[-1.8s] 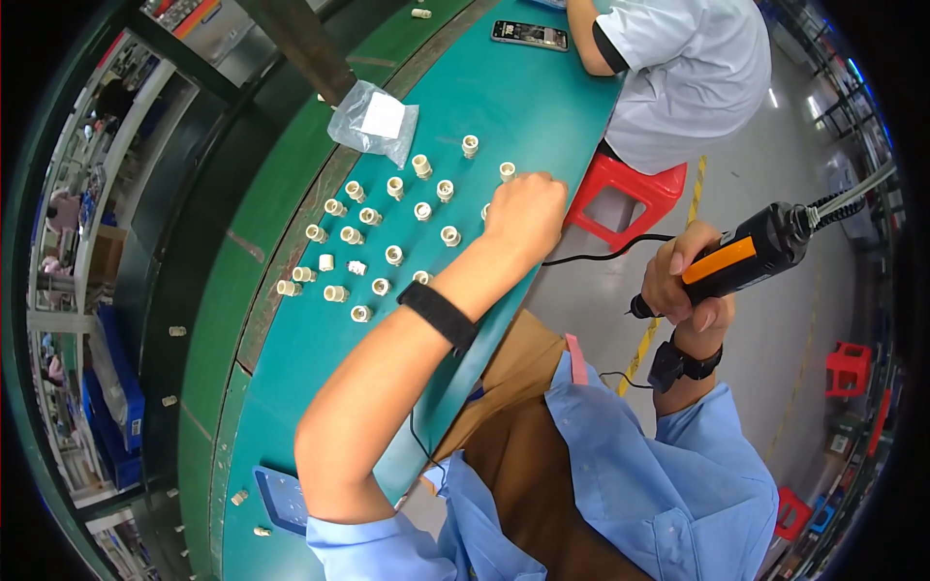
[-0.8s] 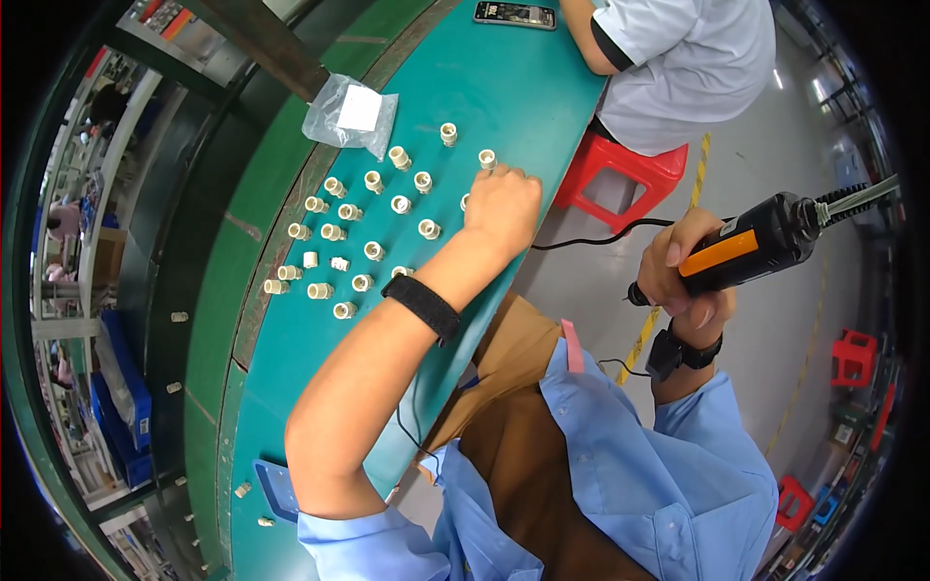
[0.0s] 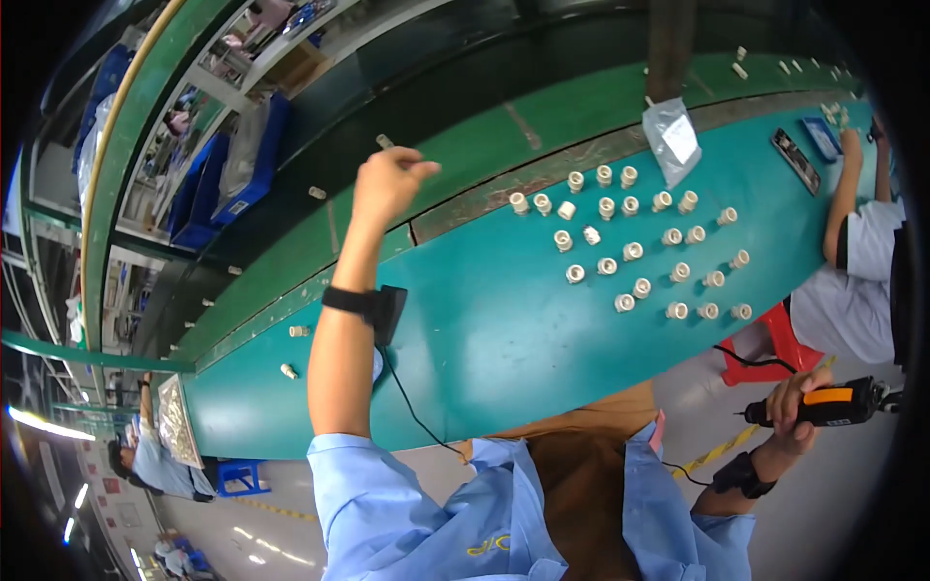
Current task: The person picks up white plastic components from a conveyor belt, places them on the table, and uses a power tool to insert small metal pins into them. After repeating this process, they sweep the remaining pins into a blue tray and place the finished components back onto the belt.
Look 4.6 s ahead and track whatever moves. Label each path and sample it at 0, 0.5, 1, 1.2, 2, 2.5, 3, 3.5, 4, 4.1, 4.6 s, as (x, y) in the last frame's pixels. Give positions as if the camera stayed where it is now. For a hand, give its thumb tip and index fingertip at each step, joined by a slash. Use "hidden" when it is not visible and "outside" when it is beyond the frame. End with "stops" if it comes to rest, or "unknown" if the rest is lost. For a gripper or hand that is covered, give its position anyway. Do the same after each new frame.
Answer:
black and orange electric screwdriver: (824, 404) (834, 387) (830, 377) (829, 376) (832, 412) (837, 394) (834, 397) (817, 379) (767, 371) (766, 369) (712, 351)
white plastic socket: (384, 141) (388, 141) (394, 132) (422, 115) (706, 170) (711, 185) (716, 199) (720, 213) stops
white plastic socket: (317, 192) (317, 192) (317, 192) (317, 192) (317, 192) (317, 192) (317, 192) hidden hidden hidden (421, 190)
left hand: (436, 172)/(417, 161) (398, 143)/(375, 133) (404, 134)/(399, 130) (432, 118)/(427, 114) (702, 190)/(700, 170) (704, 199)/(703, 183) (717, 204)/(705, 180) (416, 151)/(405, 149) (379, 156)/(366, 152) (383, 155)/(377, 155) (448, 193)/(447, 188)
right hand: (802, 437)/(807, 383) (814, 419)/(819, 370) (801, 425)/(810, 366) (806, 414)/(806, 362) (798, 442)/(810, 388) (807, 423)/(817, 376) (812, 426)/(820, 378) (799, 413)/(798, 364) (776, 411)/(747, 369) (778, 410)/(747, 371) (746, 372)/(718, 349)

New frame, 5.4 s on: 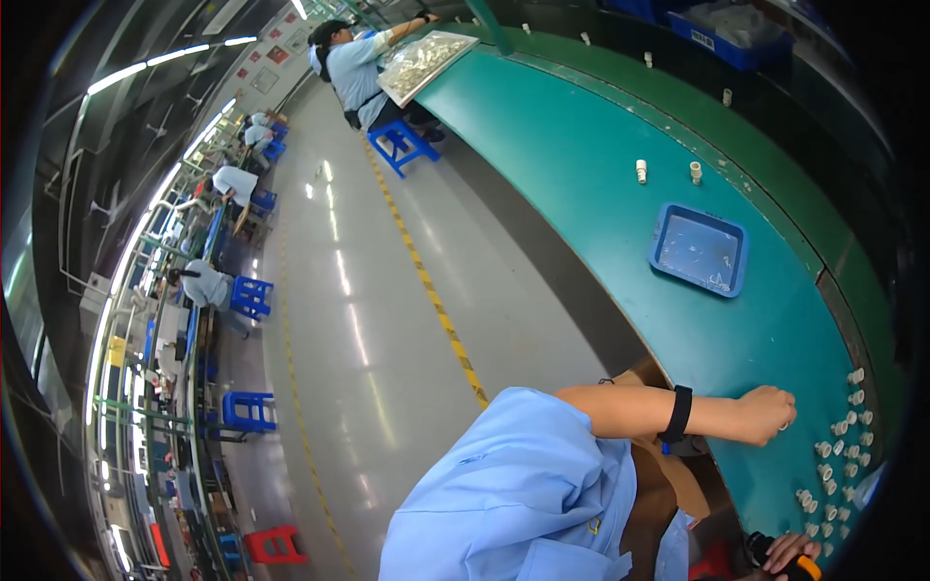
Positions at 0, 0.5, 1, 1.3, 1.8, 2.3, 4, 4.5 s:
black and orange electric screwdriver: (792, 562) outside hidden hidden hidden outside hidden hidden
blue plastic tray: (699, 250) (699, 250) (699, 250) (692, 250) (770, 293) (796, 309) (717, 249) (717, 249)
bunch of small metal pins: (718, 272) (718, 272) (718, 272) (712, 281) (786, 338) (800, 350) (806, 374) (804, 376)
left hand: (766, 432)/(775, 425) (746, 435)/(779, 384) (678, 255)/(677, 237) (650, 242)/(637, 222) (734, 262)/(724, 235) (760, 286)/(752, 266) (775, 378)/(798, 366) (777, 376)/(798, 381)
right hand: outside/(814, 542) outside/(793, 566) outside/(795, 566) outside/(796, 560) outside/(791, 564) outside/(778, 567) outside/(786, 573) outside/(789, 569)

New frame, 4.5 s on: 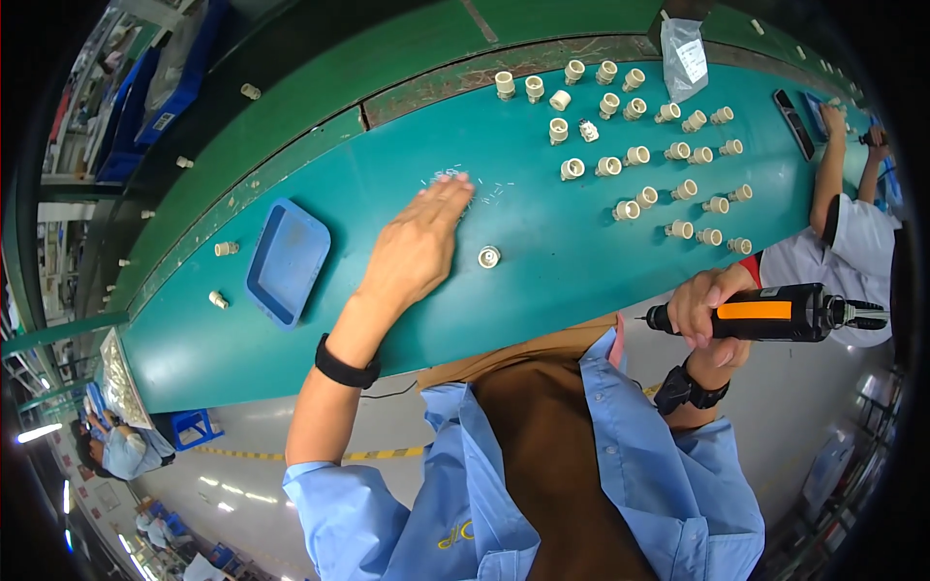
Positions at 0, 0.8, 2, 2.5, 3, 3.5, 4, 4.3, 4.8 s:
black and orange electric screwdriver: (753, 312) (754, 313) (671, 173) (519, 87) (480, 98) (514, 112) (562, 144) (656, 229) (573, 294)
bunch of small metal pins: (462, 182) (450, 191) (469, 192) (445, 202) stops
left hand: (446, 225)/(467, 190) (435, 272)/(430, 234) (449, 216)/(455, 172) (404, 197)/(402, 173) (395, 204)/(390, 181) (448, 208)/(434, 179) (461, 213)/(457, 199) (461, 226)/(464, 213) (482, 280)/(480, 269)
right hand: (719, 377)/(716, 294) (723, 372)/(718, 293) (659, 190)/(654, 89) (524, 80)/(515, 23) (500, 101)/(479, 49) (548, 92)/(524, 17) (627, 138)/(600, 38) (696, 245)/(713, 123) (643, 364)/(608, 229)

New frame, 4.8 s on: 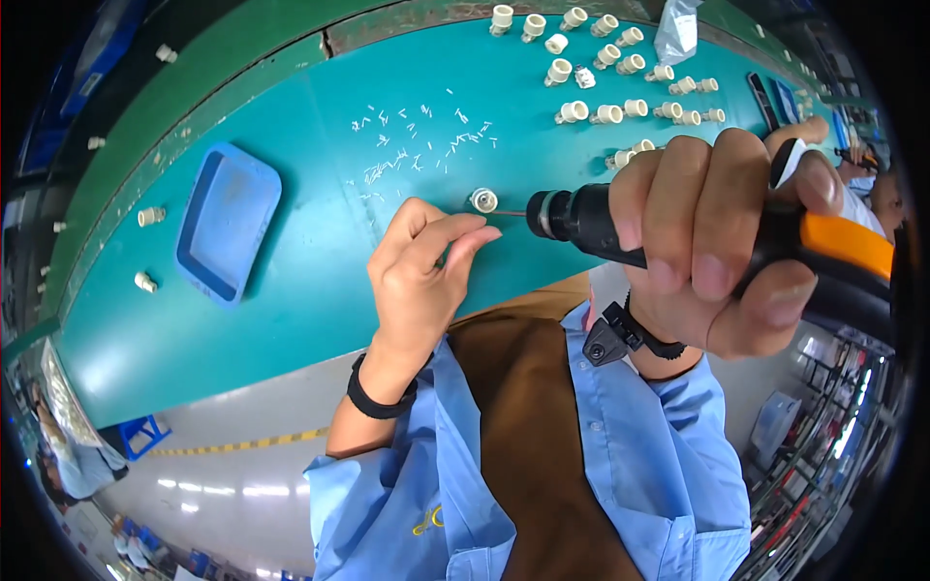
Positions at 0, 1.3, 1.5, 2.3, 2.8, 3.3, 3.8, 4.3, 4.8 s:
black and orange electric screwdriver: (741, 244) (739, 278) (746, 232) (659, 158) (664, 158) (646, 141) (739, 220) (703, 206) (692, 218)
left hand: (478, 230)/(481, 217) (508, 256)/(498, 254) (478, 230)/(465, 233) (498, 207)/(480, 219) (499, 205)/(478, 220) (497, 204)/(479, 217) (498, 208)/(481, 212) (508, 224)/(482, 221) (517, 227)/(489, 225)
right hand: (796, 316)/(827, 189) (674, 308)/(706, 161) (744, 226)/(745, 97) (602, 221)/(586, 79) (574, 193)/(584, 100) (526, 155)/(547, 99) (801, 264)/(812, 138) (761, 253)/(754, 132) (748, 271)/(744, 154)

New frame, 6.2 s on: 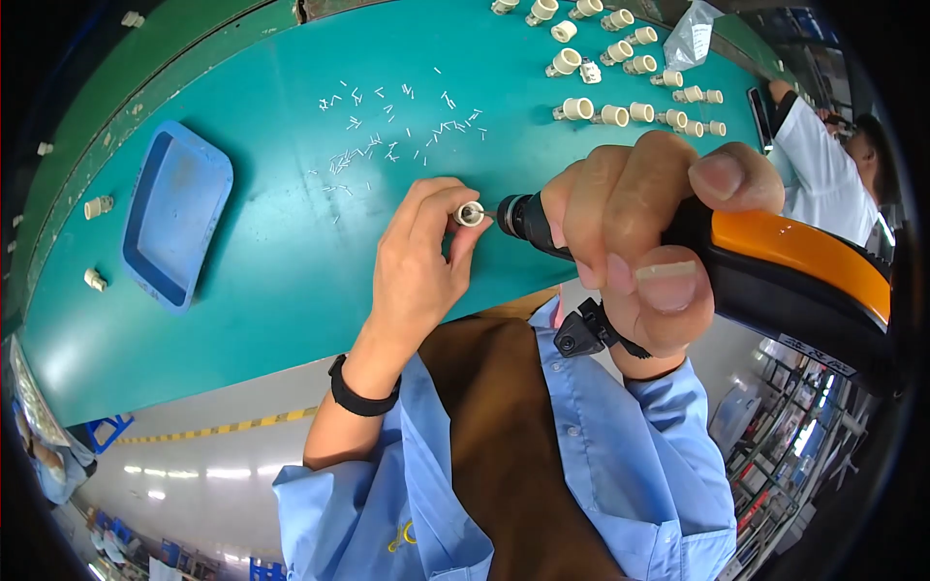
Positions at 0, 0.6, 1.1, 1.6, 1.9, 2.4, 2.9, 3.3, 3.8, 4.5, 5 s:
black and orange electric screwdriver: (719, 254) (668, 259) (732, 308) (817, 311) (798, 283) (799, 277) (805, 302) (779, 335) (787, 335) (796, 303) (805, 278)
white plastic socket: (469, 214) (481, 208) (471, 215) (399, 121) outside outside outside stops
white plastic socket: (132, 19) (132, 19) (132, 19) (132, 19) (132, 19) hidden hidden (95, 313) (121, 291) hidden hidden
white plastic socket: (44, 148) (44, 148) (44, 148) (44, 148) (44, 148) (44, 148) (44, 148) (44, 148) (44, 148) (44, 148) outside
left hand: (481, 219)/(469, 197) (479, 218)/(472, 197) (481, 218)/(471, 200) (427, 113)/(419, 69) outside outside outside (103, 305)/(94, 301) (127, 289)/(118, 291) (207, 17)/outside outside
right hand: (663, 275)/(728, 132) (575, 274)/(627, 138) (647, 352)/(728, 230) (796, 357)/(805, 282) (781, 340)/(786, 278) (788, 323)/(793, 277) (781, 356)/(791, 309) (757, 384)/(765, 335) (768, 374)/(770, 313) (774, 358)/(781, 300) (793, 331)/(797, 274)

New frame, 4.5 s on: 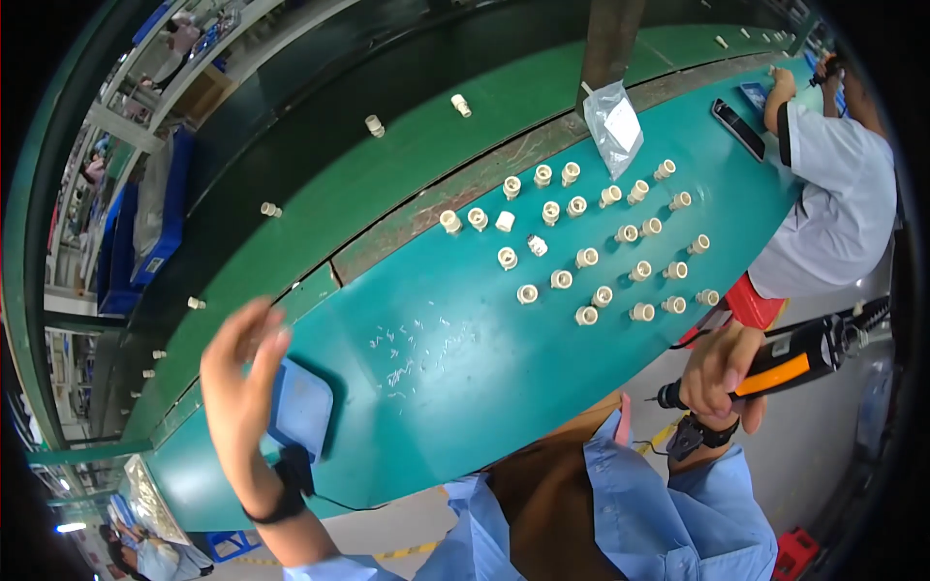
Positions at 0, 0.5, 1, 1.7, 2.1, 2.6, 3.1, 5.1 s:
black and orange electric screwdriver: (763, 366) (786, 320) (790, 327) (730, 381) (715, 377) (702, 376) (703, 366) (516, 314)
white plastic socket: (375, 126) (389, 116) (367, 109) (261, 487) (242, 498) (248, 487) hidden (260, 475)
white plastic socket: (270, 209) (270, 209) (270, 209) (270, 209) (270, 209) (270, 209) (270, 209) (472, 394)
left hand: (282, 332)/(265, 301) (392, 122)/(375, 109) (376, 119)/(369, 110) (275, 467)/(262, 462) (257, 475)/(245, 474) (268, 468)/(247, 466) (244, 461)/(219, 440) (491, 391)/(477, 376)
right hand: (751, 431)/(733, 379) (780, 388)/(761, 333) (778, 394)/(756, 339) (730, 414)/(707, 349) (717, 408)/(695, 340) (702, 407)/(678, 338) (703, 405)/(682, 336) (481, 317)/(459, 267)

